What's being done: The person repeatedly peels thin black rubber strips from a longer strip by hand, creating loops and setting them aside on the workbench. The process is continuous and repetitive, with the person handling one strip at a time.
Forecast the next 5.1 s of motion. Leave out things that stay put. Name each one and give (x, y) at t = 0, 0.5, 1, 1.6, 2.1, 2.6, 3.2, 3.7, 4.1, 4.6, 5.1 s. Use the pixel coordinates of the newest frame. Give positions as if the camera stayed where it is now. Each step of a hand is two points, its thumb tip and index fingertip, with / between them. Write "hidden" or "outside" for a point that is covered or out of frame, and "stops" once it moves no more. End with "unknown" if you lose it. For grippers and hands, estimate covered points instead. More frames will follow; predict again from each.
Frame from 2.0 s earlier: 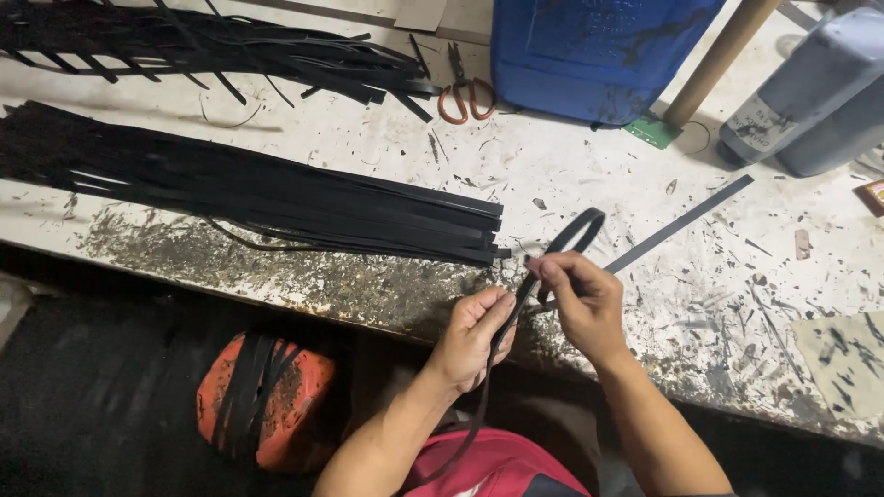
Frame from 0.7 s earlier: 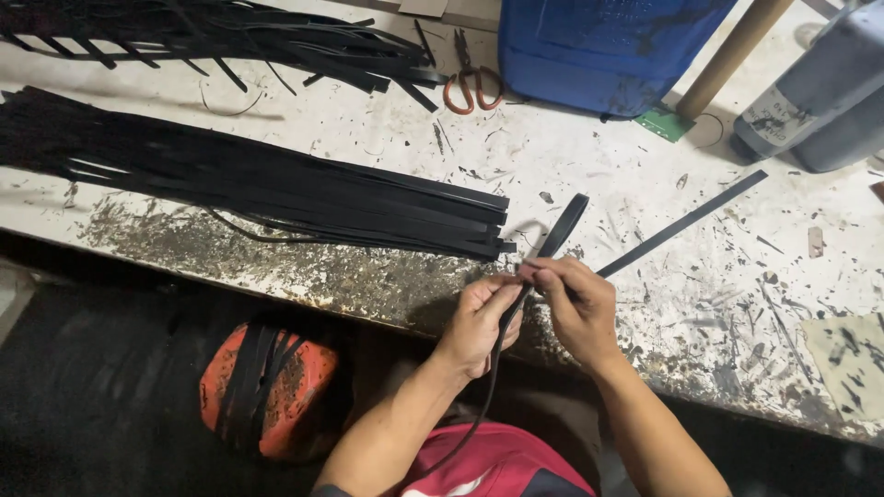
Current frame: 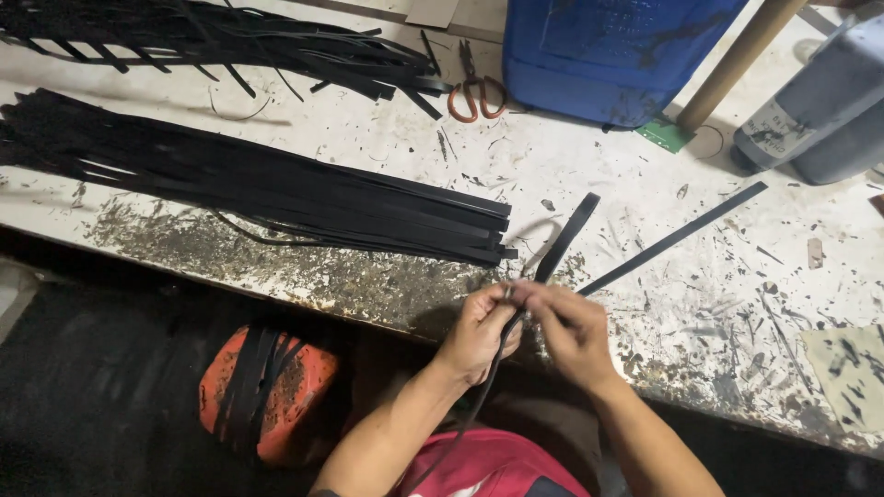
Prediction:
long black rubber strip: (568, 235) (567, 246) (558, 233) (587, 244) (583, 230) (589, 240) (583, 232) (589, 226) (595, 228) (586, 215) (596, 226)
right hand: (534, 288)/(518, 284) (521, 305)/(510, 292) (536, 289)/(525, 289) (544, 281)/(533, 284) (550, 278)/(538, 269) (537, 299)/(525, 278) (528, 298)/(516, 283) (529, 293)/(519, 285) (570, 280)/(559, 266) (538, 286)/(529, 273) (572, 283)/(562, 268)

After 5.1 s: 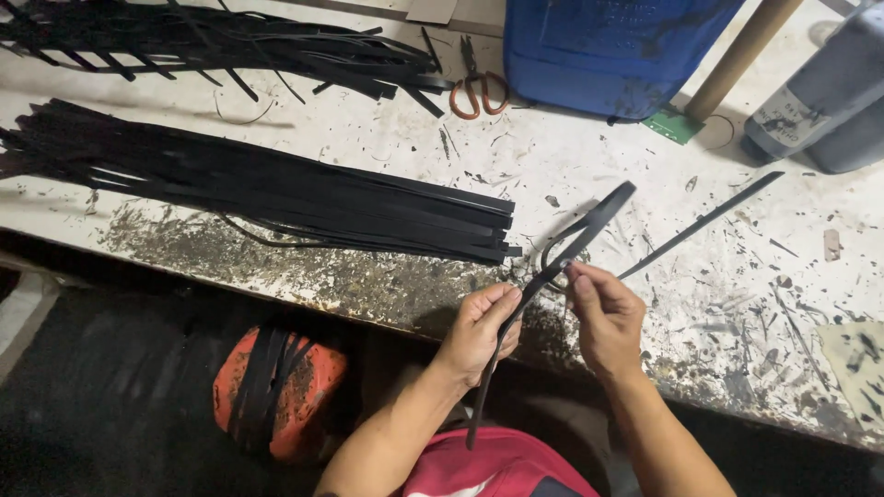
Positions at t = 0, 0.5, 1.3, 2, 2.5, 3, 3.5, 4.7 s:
long black rubber strip: (597, 221) (586, 220) (589, 188) (580, 214) (577, 191) (552, 217) (575, 199) (544, 230)
right hand: (573, 279)/(563, 264) (546, 290)/(538, 264) (540, 280)/(531, 266) (530, 296)/(520, 280) (533, 290)/(523, 273) (536, 288)/(522, 275) (520, 298)/(515, 286) (551, 288)/(544, 275)

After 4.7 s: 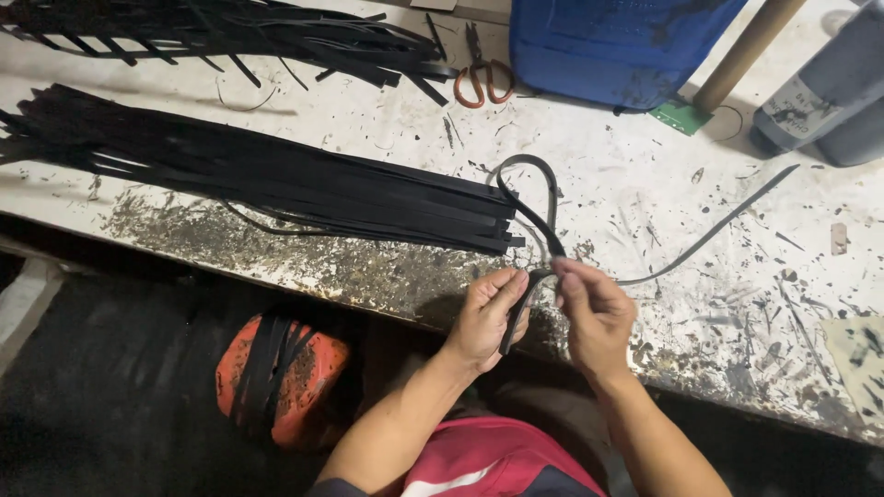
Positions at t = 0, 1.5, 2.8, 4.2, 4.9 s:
long black rubber strip: (552, 221) (559, 230) (560, 228) (549, 293) (578, 335)
left hand: (527, 272)/(530, 300) (521, 273)/(528, 296) (504, 259)/(506, 288) (533, 383)/(517, 366) outside/(569, 483)
right hand: (558, 279)/(552, 266) (532, 297)/(523, 285) (523, 313)/(545, 317) (616, 395)/(629, 406) (499, 325)/(497, 301)

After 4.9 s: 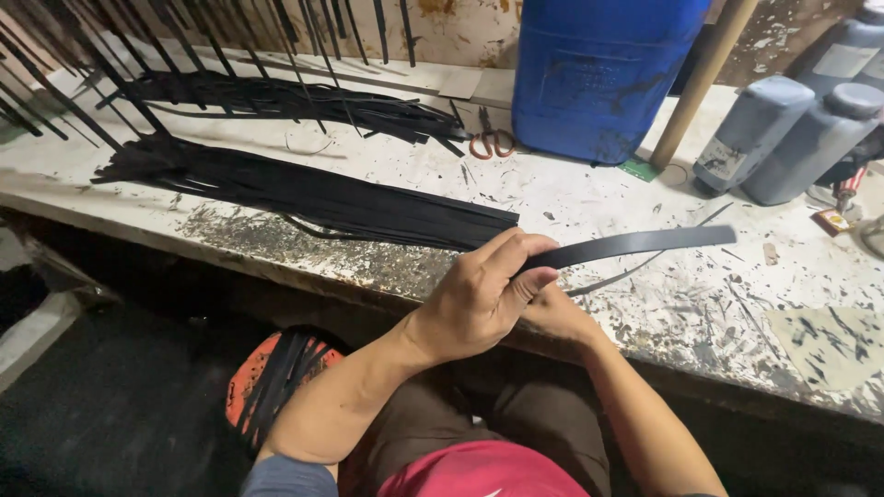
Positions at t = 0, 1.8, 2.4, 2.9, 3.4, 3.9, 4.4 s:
long black rubber strip: (566, 255) (514, 284) (514, 341) (506, 329) (516, 318) (517, 321) (512, 329)
left hand: (552, 271)/(559, 246) (529, 186)/(538, 187) (530, 274)/(540, 271) (513, 255)/(523, 252) (518, 249)/(528, 242) (518, 250)/(529, 241) (514, 255)/(526, 248)

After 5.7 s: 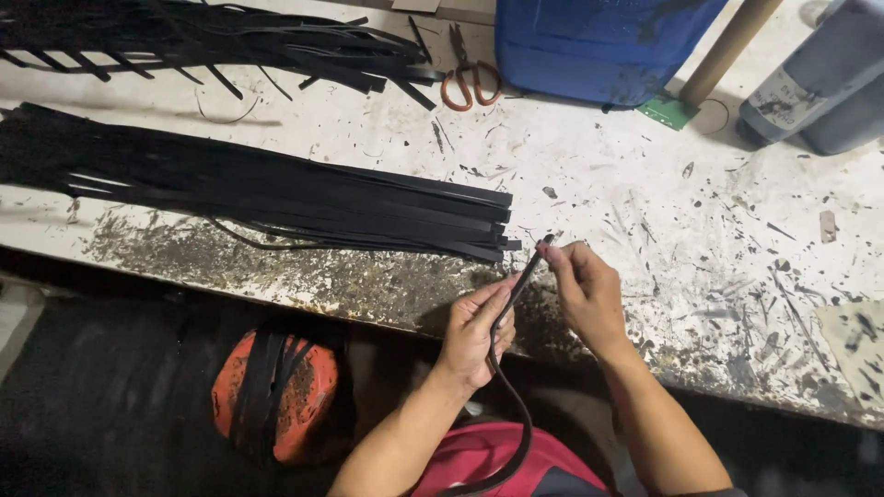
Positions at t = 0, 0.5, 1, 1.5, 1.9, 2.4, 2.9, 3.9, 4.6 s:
long black rubber strip: (508, 387) (507, 388) (504, 385) (499, 380) (499, 378) (495, 379) (487, 369) (475, 383) (474, 373)
left hand: (506, 289)/(518, 275) (502, 284)/(515, 270) (502, 281)/(514, 269) (505, 289)/(518, 282) (504, 284)/(510, 280) (507, 289)/(518, 278) (505, 287)/(517, 275) (499, 309)/(512, 295) (497, 286)/(508, 287)
right hand: (539, 262)/(538, 287) (517, 291)/(519, 307) (550, 241)/(540, 251) (534, 257)/(531, 253) (508, 296)/(518, 251) (539, 234)/(533, 210) (520, 267)/(514, 245) (539, 231)/(521, 219) (503, 274)/(493, 277)

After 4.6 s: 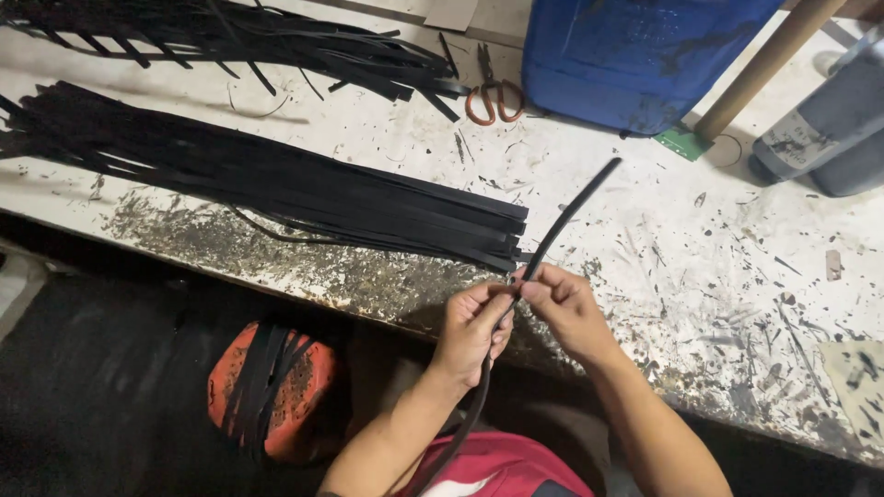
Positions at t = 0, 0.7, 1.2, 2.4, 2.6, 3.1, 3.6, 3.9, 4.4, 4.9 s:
long black rubber strip: (485, 373) (479, 365) (476, 349) (473, 356) (480, 345) (489, 342) (488, 349) (487, 344) (488, 346) (492, 340)
left hand: (513, 290)/(523, 292) (511, 290)/(514, 301) (509, 269)/(508, 287) (516, 270)/(517, 288) (524, 265)/(524, 284) (537, 252)/(540, 271) (539, 249)/(545, 262) (540, 243)/(545, 256) (542, 240)/(547, 257) (537, 238)/(535, 257)
right hand: (521, 278)/(509, 281) (519, 283)/(511, 267) (526, 289)/(525, 279) (490, 364)/(478, 357) (498, 360)/(483, 354) (506, 343)/(501, 337) (498, 376)/(479, 364) (489, 384)/(481, 383) (471, 423)/(457, 413) (538, 284)/(531, 276)

